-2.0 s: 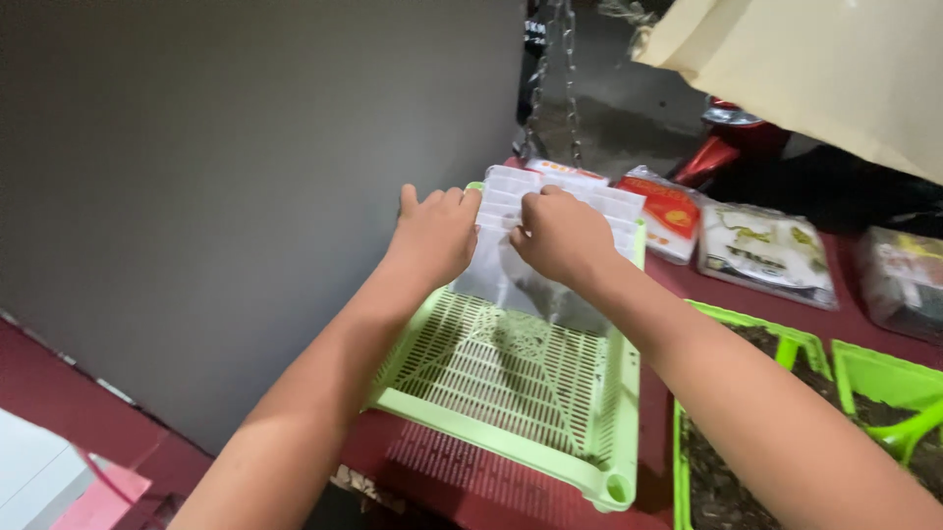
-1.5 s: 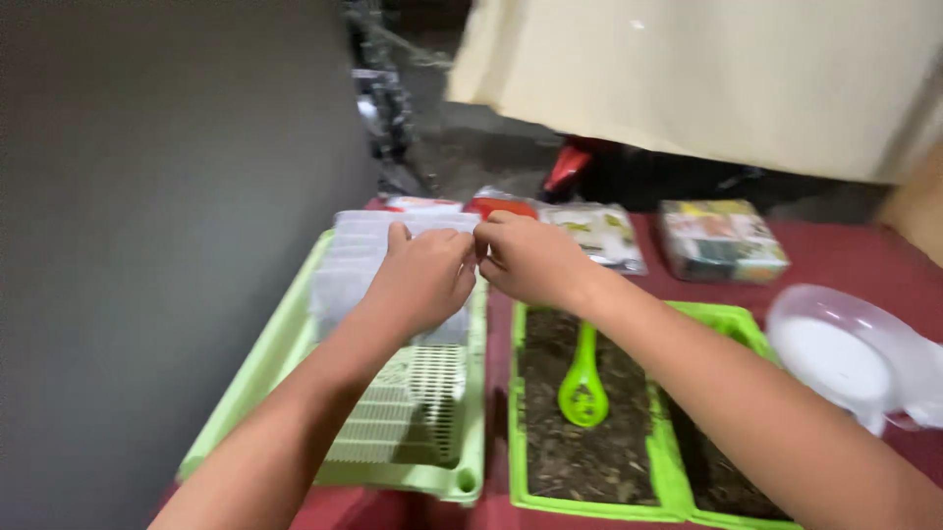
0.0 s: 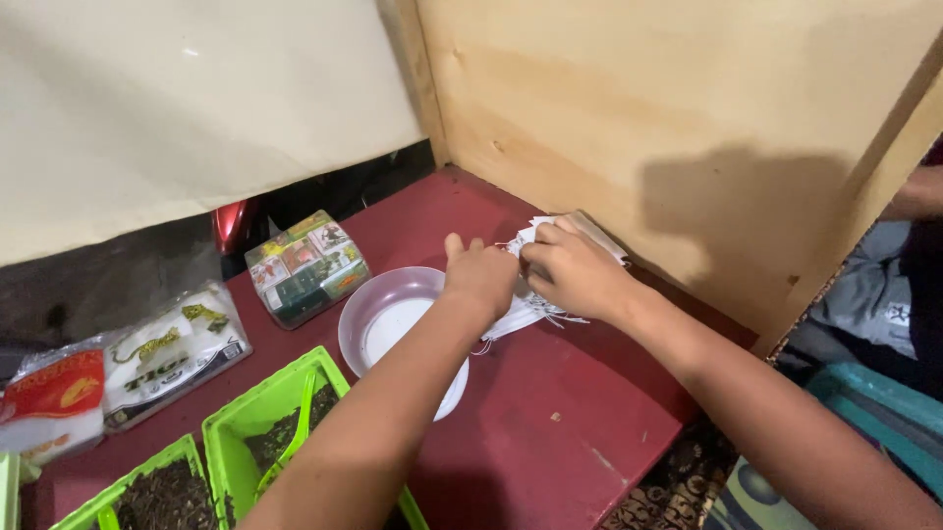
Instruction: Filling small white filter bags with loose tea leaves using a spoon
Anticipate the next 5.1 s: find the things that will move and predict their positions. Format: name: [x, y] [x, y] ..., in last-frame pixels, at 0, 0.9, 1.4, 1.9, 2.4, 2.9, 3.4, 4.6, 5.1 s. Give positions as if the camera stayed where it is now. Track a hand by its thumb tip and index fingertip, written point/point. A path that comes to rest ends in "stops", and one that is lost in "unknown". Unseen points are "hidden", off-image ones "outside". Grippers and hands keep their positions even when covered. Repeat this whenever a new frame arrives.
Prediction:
small white filter bag: [525, 272] [492, 274] [215, 365] [87, 485] [150, 519] [145, 472] [126, 498] outside [105, 514]
left hand: [500, 285]/[502, 280] [457, 257]/[485, 226] [137, 388]/[157, 330] outside [124, 528]/[122, 522] [87, 507]/[76, 504] [99, 512]/[93, 510] [121, 521]/outside outside/[116, 439]
right hand: [531, 279]/[529, 268] [506, 265]/[505, 237] [275, 372]/[289, 342] [152, 459]/[148, 449] outside/[155, 509] [170, 453]/[168, 452] [148, 492]/[133, 476] outside/[91, 527] outside

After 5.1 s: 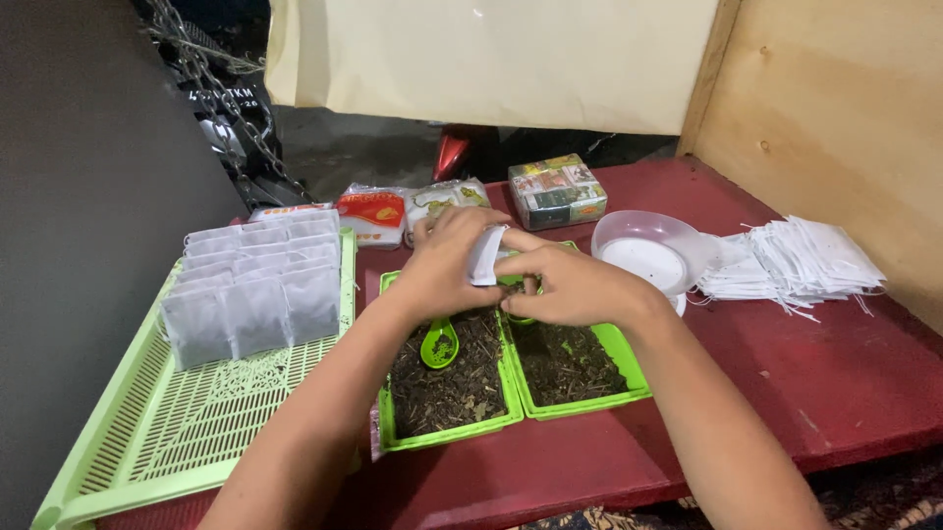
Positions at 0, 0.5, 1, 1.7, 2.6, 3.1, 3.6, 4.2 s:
small white filter bag: [485, 258] [488, 264] [485, 264] [487, 263] [480, 258] [486, 262] [499, 296] [538, 271]
left hand: [497, 294]/[504, 218] [497, 293]/[507, 242] [497, 288]/[506, 240] [493, 286]/[502, 242] [486, 284]/[494, 240] [496, 291]/[505, 240] [522, 321]/[528, 249] [609, 232]/[603, 212]
right hand: [508, 304]/[471, 280] [516, 308]/[478, 249] [514, 311]/[477, 250] [546, 294]/[533, 277] [561, 240]/[551, 229] [668, 194]/[658, 180] [635, 200]/[626, 183] [647, 209]/[636, 208]

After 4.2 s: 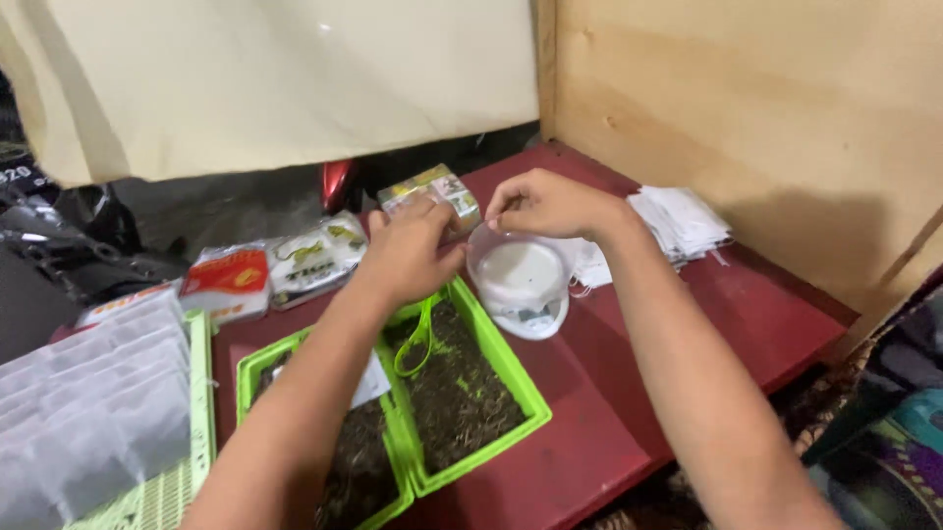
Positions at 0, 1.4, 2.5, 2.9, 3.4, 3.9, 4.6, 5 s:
small white filter bag: [365, 380] [365, 380] [365, 380] [365, 380] [365, 380] [365, 380] [365, 380] [325, 393]
clear plastic bowl: [519, 265] [525, 276] [537, 293] [547, 301] [555, 302] stops
white digital kitchen scale: [525, 303] [532, 317] [544, 341] [553, 351] [559, 356] [563, 349] stops
left hand: [466, 253]/[457, 233] [513, 255]/[506, 246] [531, 279]/[523, 265] [536, 283]/[529, 270] [546, 284]/[536, 273] [499, 247]/[502, 231] [324, 374]/[331, 344] [290, 381]/[292, 353]
right hand: [496, 222]/[486, 223] [528, 245]/[518, 239] [534, 268]/[530, 258] [542, 277]/[536, 267] [551, 275]/[542, 265] [511, 234]/[499, 229] [336, 361]/[332, 365] [359, 381]/[351, 365]

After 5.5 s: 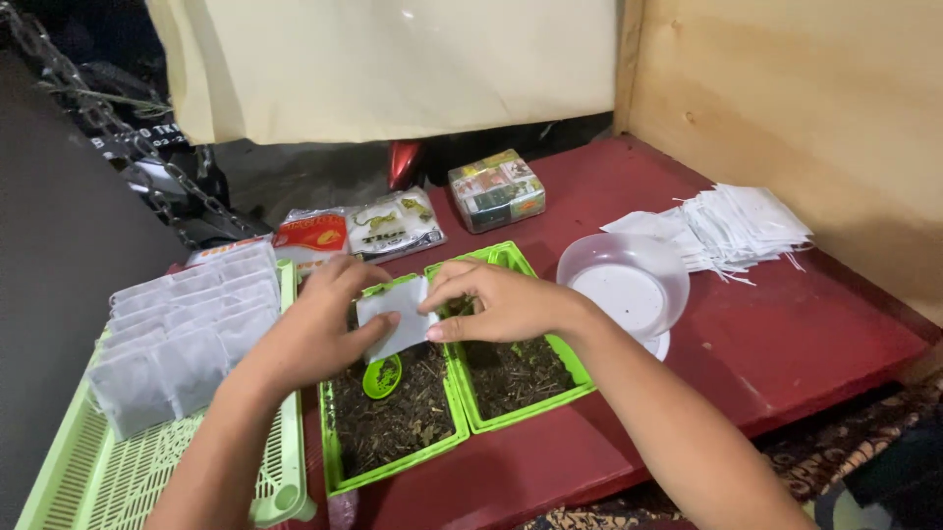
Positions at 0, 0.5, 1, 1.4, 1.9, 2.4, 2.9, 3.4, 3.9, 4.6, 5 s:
small white filter bag: [398, 317] [404, 317] [405, 302] [401, 283] [405, 290] [399, 294] [399, 296] [399, 292] stops
green plastic spoon: [473, 306] [473, 306] [473, 306] [473, 306] [473, 306] [473, 306] [473, 306] [473, 306] [473, 306] [477, 335] [478, 334]
left hand: [388, 321]/[393, 282] [392, 301]/[402, 291] [396, 291]/[399, 286] [432, 341]/[410, 234] [425, 322]/[423, 259] [421, 312]/[414, 282] [427, 316]/[422, 265] [418, 311]/[413, 277] [414, 304]/[405, 274] stops
right hand: [431, 340]/[427, 321] [428, 335]/[419, 315] [451, 325]/[440, 317] [440, 340]/[427, 330] [437, 354]/[413, 340] [414, 340]/[415, 300] [414, 349]/[397, 285] [421, 307]/[413, 296] [433, 309]/[462, 295] [452, 319]/[468, 296] [454, 314]/[462, 296]

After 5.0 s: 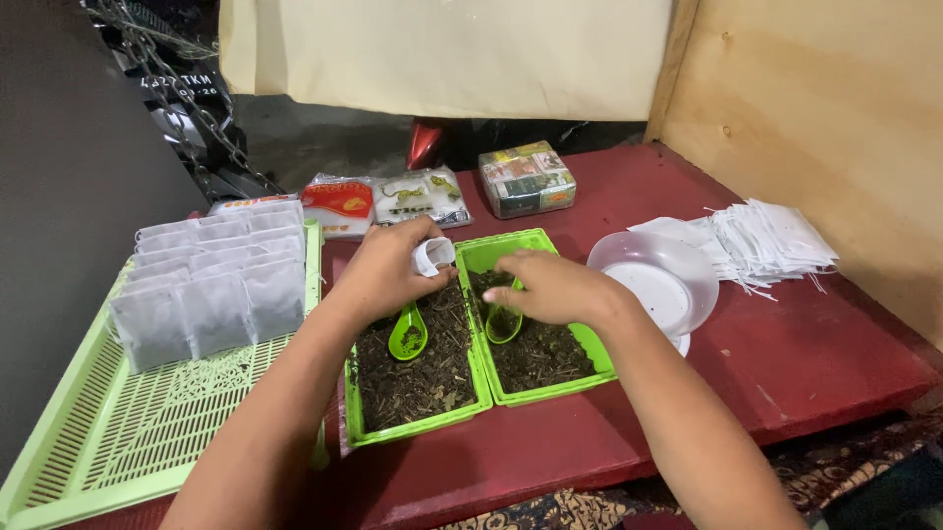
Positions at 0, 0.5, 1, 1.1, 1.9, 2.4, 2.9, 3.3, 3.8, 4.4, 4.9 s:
green plastic spoon: [505, 315] [506, 311] [505, 314] [507, 317] [534, 324] [522, 271] [495, 237] [480, 227] [484, 207] [530, 258] [557, 315]
left hand: [449, 276]/[442, 245] [449, 276]/[442, 247] [451, 288]/[446, 256] [451, 291]/[446, 258] [455, 296]/[447, 262] [455, 303]/[449, 266] [464, 300]/[455, 259] [476, 290]/[475, 242] [471, 278]/[463, 238] [461, 284]/[451, 248] [458, 281]/[450, 247]
right hand: [488, 291]/[494, 276] [511, 280]/[496, 273] [502, 287]/[502, 274] [498, 287]/[492, 277] [519, 287]/[516, 298] [538, 221]/[533, 231] [534, 194]/[525, 206] [528, 197]/[517, 199] [534, 189]/[520, 181] [534, 239]/[529, 240] [549, 279]/[554, 287]

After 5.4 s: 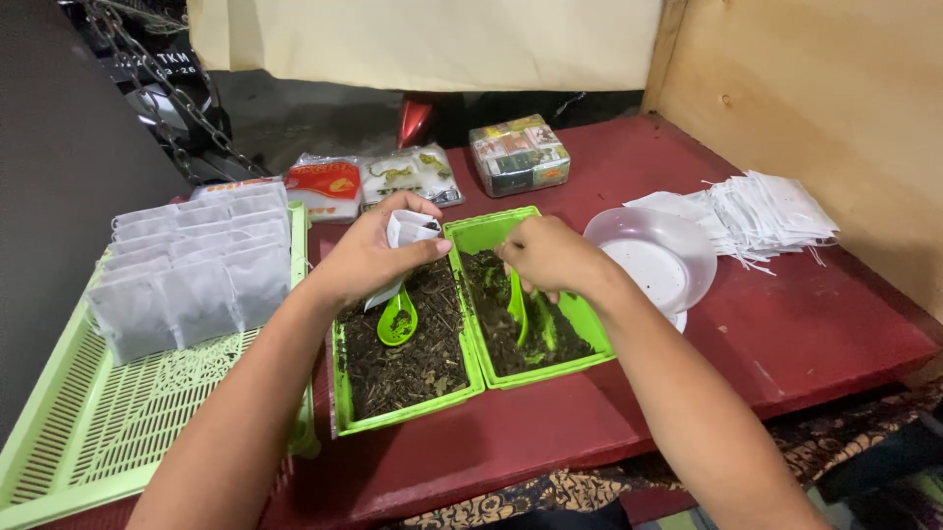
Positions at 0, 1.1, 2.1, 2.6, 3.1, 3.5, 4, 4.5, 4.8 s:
small white filter bag: [408, 237] [424, 265] [425, 262] [428, 261] [428, 259] [424, 255] [420, 249] stops
green plastic spoon: [517, 302] [513, 216] [471, 216] [470, 197] [467, 194] [484, 189] [528, 247] [531, 321] [521, 278]
left hand: [444, 256]/[437, 222] [453, 293]/[458, 251] [462, 280]/[462, 233] [459, 281]/[462, 218] [463, 277]/[462, 212] [451, 279]/[449, 229] [449, 273]/[446, 224] stops
right hand: [507, 254]/[508, 279] [554, 141]/[541, 165] [521, 162]/[505, 179] [526, 152]/[505, 163] [525, 153]/[503, 163] [529, 150]/[518, 153] [532, 221]/[519, 219] [502, 269]/[515, 289] [512, 228]/[518, 243]

